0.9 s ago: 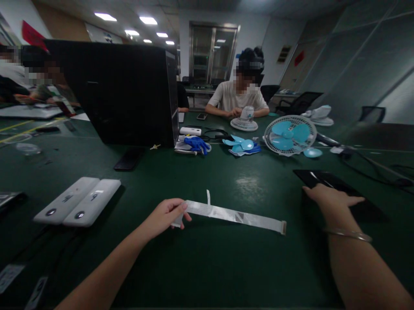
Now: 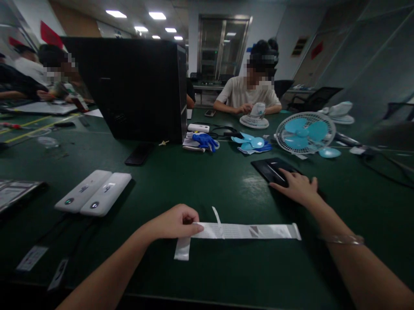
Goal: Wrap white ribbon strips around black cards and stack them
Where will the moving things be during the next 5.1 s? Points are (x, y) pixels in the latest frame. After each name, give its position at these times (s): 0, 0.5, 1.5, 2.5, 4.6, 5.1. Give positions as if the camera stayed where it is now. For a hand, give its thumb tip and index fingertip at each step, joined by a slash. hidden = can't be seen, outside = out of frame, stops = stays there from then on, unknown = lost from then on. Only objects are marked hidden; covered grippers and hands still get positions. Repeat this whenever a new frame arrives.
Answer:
white ribbon strip: (242, 232) (241, 243) (233, 213) (234, 213) (360, 197) (311, 185)
glossy black card: (282, 178) (212, 205) (214, 200) (213, 201) (375, 201) (364, 198)
left hand: (203, 229)/(196, 235) (200, 236)/(192, 243) (196, 206)/(194, 206) (189, 191)/(186, 196) (190, 199)/(189, 200) (188, 194)/(188, 196)
right hand: (271, 182)/(281, 169) (228, 230)/(214, 195) (231, 217)/(216, 210) (227, 225)/(218, 195) (347, 196)/(372, 199) unknown

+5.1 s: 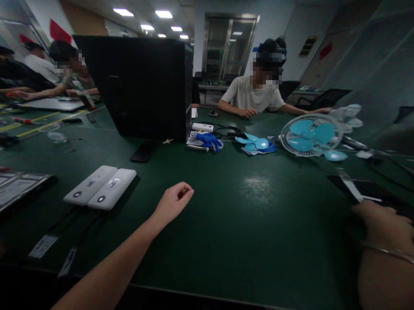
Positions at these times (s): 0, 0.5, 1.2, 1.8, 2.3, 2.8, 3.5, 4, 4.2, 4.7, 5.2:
white ribbon strip: (315, 187) (265, 173) (240, 207) (236, 210) (238, 214) (244, 238) (239, 248) (233, 213) (234, 210) (239, 212) (238, 212)
glossy black card: (376, 201) (376, 201) (376, 201) (374, 202) (351, 200) (294, 182) (220, 202) stops
left hand: (192, 191)/(192, 193) (191, 188)/(194, 193) (201, 208)/(205, 203) (201, 209)/(205, 205) (202, 212)/(206, 207) (205, 221)/(203, 220) (204, 226)/(200, 226) (205, 208)/(202, 210) (205, 207)/(207, 202) (207, 230)/(212, 211) (207, 228)/(213, 211)

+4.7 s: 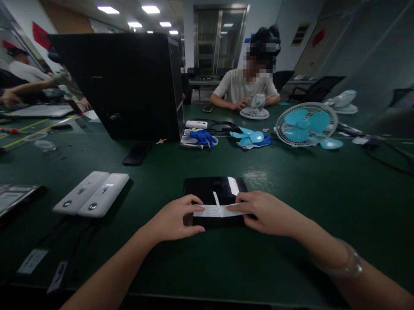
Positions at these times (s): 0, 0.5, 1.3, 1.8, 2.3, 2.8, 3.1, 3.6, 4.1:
left hand: (202, 231)/(208, 211) (202, 229)/(208, 211) (204, 224)/(207, 210) (205, 233)/(206, 201) (205, 230)/(207, 202) (203, 217)/(202, 209) (203, 219)/(203, 210) (201, 201)/(192, 211) (192, 187)/(193, 200)
right hand: (246, 215)/(226, 207) (246, 215)/(226, 207) (233, 224)/(220, 215) (234, 230)/(218, 200) (235, 230)/(219, 194) (236, 229)/(220, 195) (234, 224)/(221, 204) (233, 213)/(218, 208) (232, 226)/(218, 209)

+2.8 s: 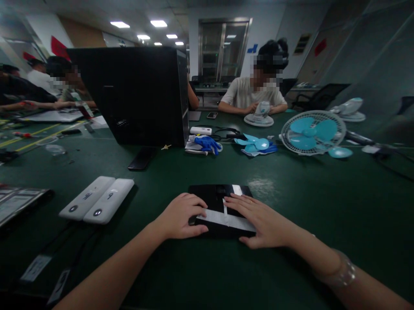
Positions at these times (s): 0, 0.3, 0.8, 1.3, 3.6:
white ribbon strip: (241, 223) (243, 226) (243, 223) (243, 222) (375, 197)
glossy black card: (221, 209) (220, 209) (220, 210) (220, 210) (388, 201)
left hand: (209, 228)/(207, 218) (209, 230)/(208, 220) (206, 210)/(197, 221) (197, 195)/(198, 208) (201, 202)/(196, 211)
right hand: (243, 242)/(225, 204) (241, 237)/(227, 214) (239, 224)/(223, 219) (239, 238)/(224, 219) (359, 198)/(371, 195)

